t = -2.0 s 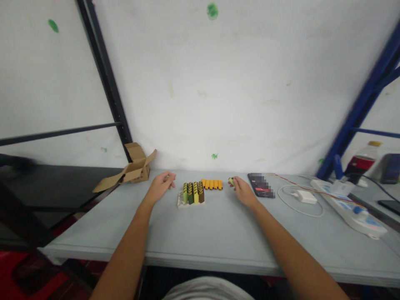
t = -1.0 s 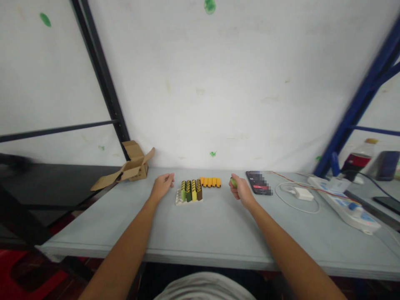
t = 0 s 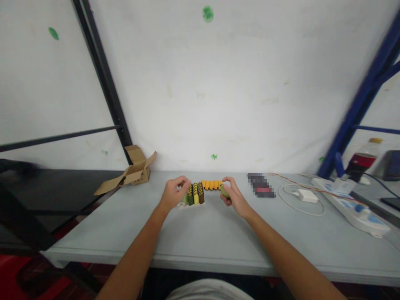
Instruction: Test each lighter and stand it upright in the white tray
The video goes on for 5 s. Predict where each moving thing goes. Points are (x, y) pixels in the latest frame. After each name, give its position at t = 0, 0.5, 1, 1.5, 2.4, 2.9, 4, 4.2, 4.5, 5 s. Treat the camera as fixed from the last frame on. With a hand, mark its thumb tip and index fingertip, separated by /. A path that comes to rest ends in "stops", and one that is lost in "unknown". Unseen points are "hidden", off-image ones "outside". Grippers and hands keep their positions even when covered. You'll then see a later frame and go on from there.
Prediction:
light green lighter: (224, 191) (199, 193) (185, 199) stops
orange lighter: (220, 184) (220, 184) (220, 184) (220, 185) (231, 182) (227, 189) (210, 196) (195, 193) (171, 177) (178, 187)
left hand: (190, 181)/(189, 188) (197, 194)/(198, 194) (186, 201)/(180, 202) (187, 203)/(182, 206) (177, 188)/(172, 197) (178, 188)/(173, 196) (206, 200)/(207, 196) (201, 196)/(202, 193) (178, 176)/(177, 176) (182, 188)/(182, 190)
right hand: (223, 186)/(222, 184) (213, 204)/(212, 185) (225, 191)/(223, 186) (229, 194)/(219, 182) (231, 178)/(230, 186) (225, 181)/(230, 194) (209, 206)/(209, 190) (197, 206)/(196, 189) (217, 173)/(218, 166) (222, 189)/(213, 184)

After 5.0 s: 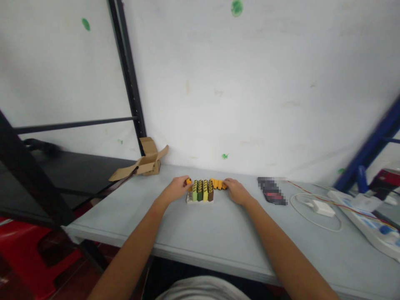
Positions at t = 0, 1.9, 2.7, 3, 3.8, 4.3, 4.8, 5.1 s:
orange lighter: (224, 185) hidden (220, 187) (202, 181) (191, 185) stops
orange lighter: (220, 184) (220, 184) (220, 184) (220, 184) (220, 183) (226, 185) (228, 187) (239, 178)
left hand: (192, 184)/(191, 186) (192, 191)/(194, 188) (213, 186)/(215, 181) (203, 179)/(203, 178) (193, 186)/(189, 184) stops

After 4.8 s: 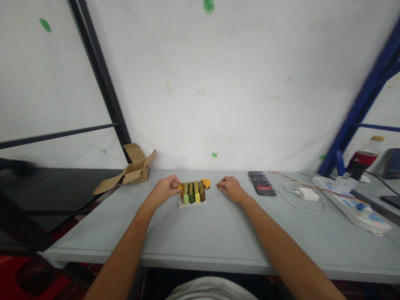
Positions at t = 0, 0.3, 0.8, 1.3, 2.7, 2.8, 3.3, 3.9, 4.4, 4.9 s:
orange lighter: (220, 186) (229, 176) (230, 179) (224, 181) (179, 193) stops
orange lighter: (208, 183) (208, 183) (208, 183) (208, 183) (207, 184) (207, 184) (211, 188) (217, 180) (218, 183) (217, 185)
left hand: (184, 191)/(180, 188) (184, 191)/(181, 191) (179, 184)/(178, 188) (178, 181)/(177, 185) (181, 194)/(177, 196) (180, 194)/(176, 196) (181, 193)/(177, 195) (180, 190)/(176, 196) (178, 187)/(173, 195) (179, 186)/(176, 193)
right hand: (220, 188)/(216, 187) (228, 170)/(224, 175) (228, 170)/(230, 178) (225, 173)/(225, 175) (218, 191)/(206, 186) (217, 191)/(206, 185) (215, 189)/(210, 188) (217, 176)/(215, 184) (215, 176)/(220, 188) (218, 175)/(216, 179)

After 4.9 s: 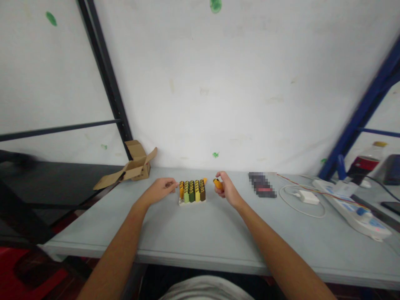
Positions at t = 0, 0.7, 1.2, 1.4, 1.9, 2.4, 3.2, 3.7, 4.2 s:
orange lighter: (218, 184) (184, 183) (181, 191) (181, 194) stops
orange lighter: (205, 181) (205, 181) (205, 181) (205, 181) (206, 183) (221, 177) (223, 185) stops
left hand: (180, 184)/(176, 191) (188, 185)/(184, 186) (185, 196)/(180, 197) (185, 197)/(180, 196) (183, 198)/(179, 199) (181, 186)/(176, 194) stops
right hand: (219, 175)/(217, 178) (202, 185)/(205, 171) (212, 187)/(203, 182) (206, 185)/(206, 183) (208, 183)/(207, 185) (222, 181)/(220, 180) (220, 179)/(223, 190) (222, 176)/(221, 181) (221, 182)/(221, 180)

